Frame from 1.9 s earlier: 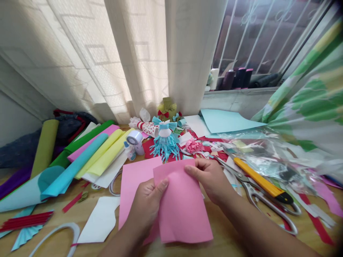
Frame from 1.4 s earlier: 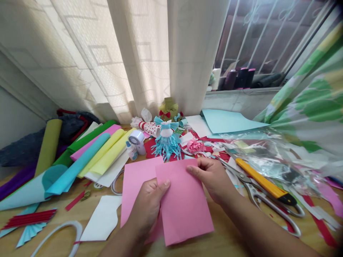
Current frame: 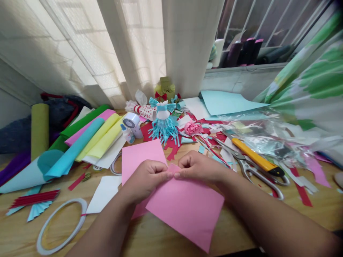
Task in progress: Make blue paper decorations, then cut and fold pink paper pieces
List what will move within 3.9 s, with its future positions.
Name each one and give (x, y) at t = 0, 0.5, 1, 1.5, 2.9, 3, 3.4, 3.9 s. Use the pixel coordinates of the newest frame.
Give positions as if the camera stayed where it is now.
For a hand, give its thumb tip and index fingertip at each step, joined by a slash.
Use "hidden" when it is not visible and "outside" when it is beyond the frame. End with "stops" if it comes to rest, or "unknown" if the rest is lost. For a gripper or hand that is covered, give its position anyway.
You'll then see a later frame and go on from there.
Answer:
folded pink paper: (185, 206) (183, 201) (165, 169) (167, 154) (197, 209) (199, 222) outside (201, 240)
left hand: (174, 172)/(158, 182) (170, 165)/(165, 176) (147, 149)/(143, 154) (144, 144)/(144, 147) (185, 188)/(185, 198) (192, 201)/(196, 210) (202, 247)/(211, 250) (166, 232)/(170, 238)
right hand: (174, 175)/(192, 174) (179, 177)/(192, 177) (200, 148)/(206, 154) (180, 151)/(182, 156) (214, 192)/(205, 180) (211, 199)/(204, 201) (224, 236)/(229, 250) (254, 204)/(243, 181)

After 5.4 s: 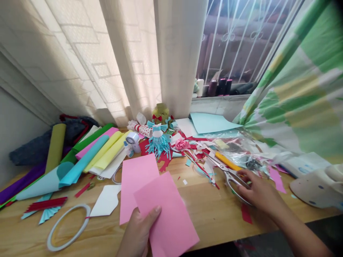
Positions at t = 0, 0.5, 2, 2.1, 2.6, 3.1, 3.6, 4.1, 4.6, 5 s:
folded pink paper: (167, 216) (162, 210) (156, 215) (156, 211) (160, 208) (170, 216) (170, 217) (169, 208) (172, 206) (173, 217)
large silver scissors: (228, 173) (221, 198) (212, 216) (217, 201) (205, 193) (208, 188) stops
left hand: (162, 204)/(160, 195) (159, 197)/(159, 198) (153, 197)/(154, 194) (151, 194)/(152, 192) (157, 194)/(157, 192) (165, 201)/(165, 197) (171, 212)/(174, 198) (178, 217)/(178, 215) (171, 216)/(178, 212) (171, 192)/(176, 190)
right hand: (238, 184)/(236, 175) (222, 198)/(209, 195) (215, 231)/(201, 206) (212, 213)/(209, 191) (213, 202)/(203, 183) (197, 212)/(187, 192) (185, 209)/(182, 209) (184, 210)/(186, 220) (186, 192)/(193, 207) (180, 201)/(193, 215)

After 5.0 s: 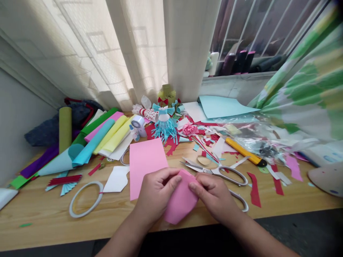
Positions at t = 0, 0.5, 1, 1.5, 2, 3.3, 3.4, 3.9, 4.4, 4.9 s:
folded pink paper: (181, 198) (185, 199) (185, 199) (185, 197) (185, 196) (180, 207) (178, 189) (171, 171) (172, 169) (155, 167)
left hand: (180, 175)/(185, 173) (180, 182)/(183, 180) (178, 179)/(178, 189) (175, 182)/(174, 192) (174, 178)/(175, 193) (180, 188)/(175, 196) (167, 175)/(170, 178) (185, 175)/(183, 185) (176, 174)/(172, 181) (169, 172)/(165, 174)
right hand: (189, 184)/(201, 197) (192, 179)/(202, 196) (188, 190)/(194, 194) (184, 195)/(197, 205) (191, 175)/(187, 174) (190, 188)/(197, 197) (192, 176)/(197, 185) (186, 169)/(187, 181) (185, 172)/(187, 184) (222, 183)/(217, 171)

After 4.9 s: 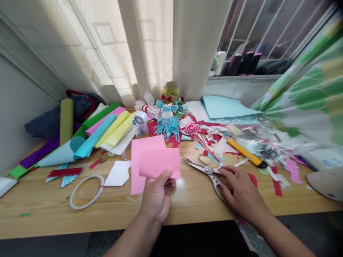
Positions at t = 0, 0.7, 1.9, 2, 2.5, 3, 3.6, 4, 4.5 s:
folded pink paper: (160, 163) (154, 161) (149, 155) (151, 154) (151, 156) (179, 169) (184, 192) (178, 208) (179, 206)
large silver scissors: (213, 173) (210, 201) (187, 199) (187, 196) (189, 193) (219, 166) (210, 166) (212, 181) (220, 216)
left hand: (173, 168)/(168, 171) (168, 166)/(163, 163) (168, 155)/(162, 151) (169, 154)/(162, 150) (169, 156)/(165, 160) (191, 174)/(192, 170) (183, 196)/(170, 159) (183, 192)/(183, 188) (183, 181)/(180, 179)
right hand: (224, 182)/(219, 170) (218, 225)/(196, 193) (194, 220)/(175, 193) (193, 217)/(175, 193) (193, 209)/(177, 184) (199, 170)/(205, 153) (205, 181)/(197, 164) (205, 200)/(197, 181) (231, 243)/(202, 215)

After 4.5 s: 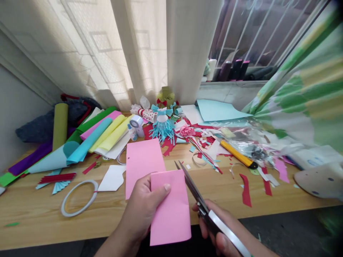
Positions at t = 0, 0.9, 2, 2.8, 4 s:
folded pink paper: (170, 207) (158, 212) (162, 206) (171, 206) (154, 214)
large silver scissors: (208, 215) (217, 215) hidden (205, 208) (217, 211)
left hand: (174, 183)/(172, 181) (170, 191)/(168, 192) (172, 183)/(169, 182) (172, 181)/(169, 181) (169, 191)/(166, 190)
right hand: (218, 240)/(195, 216) (228, 251)/(205, 219) unknown

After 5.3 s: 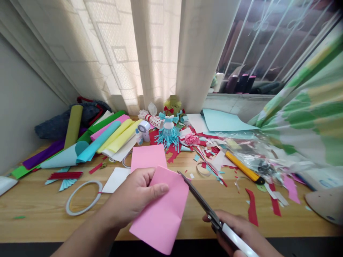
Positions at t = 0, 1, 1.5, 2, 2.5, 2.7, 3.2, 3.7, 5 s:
folded pink paper: (162, 210) (164, 214) (166, 205) (165, 185) (169, 191) (169, 195) (170, 200) (173, 199) (177, 163)
large silver scissors: (220, 225) (207, 184) (202, 167) (202, 189) (201, 206) (202, 210) (204, 212) (201, 214) (211, 160)
left hand: (174, 185)/(174, 187) (172, 194)/(174, 191) (175, 194)/(174, 198) (169, 168)/(170, 163) (174, 174)/(171, 172) (174, 178)/(172, 176) (173, 181)/(173, 175) (174, 179)/(174, 175) (185, 178)/(184, 180)

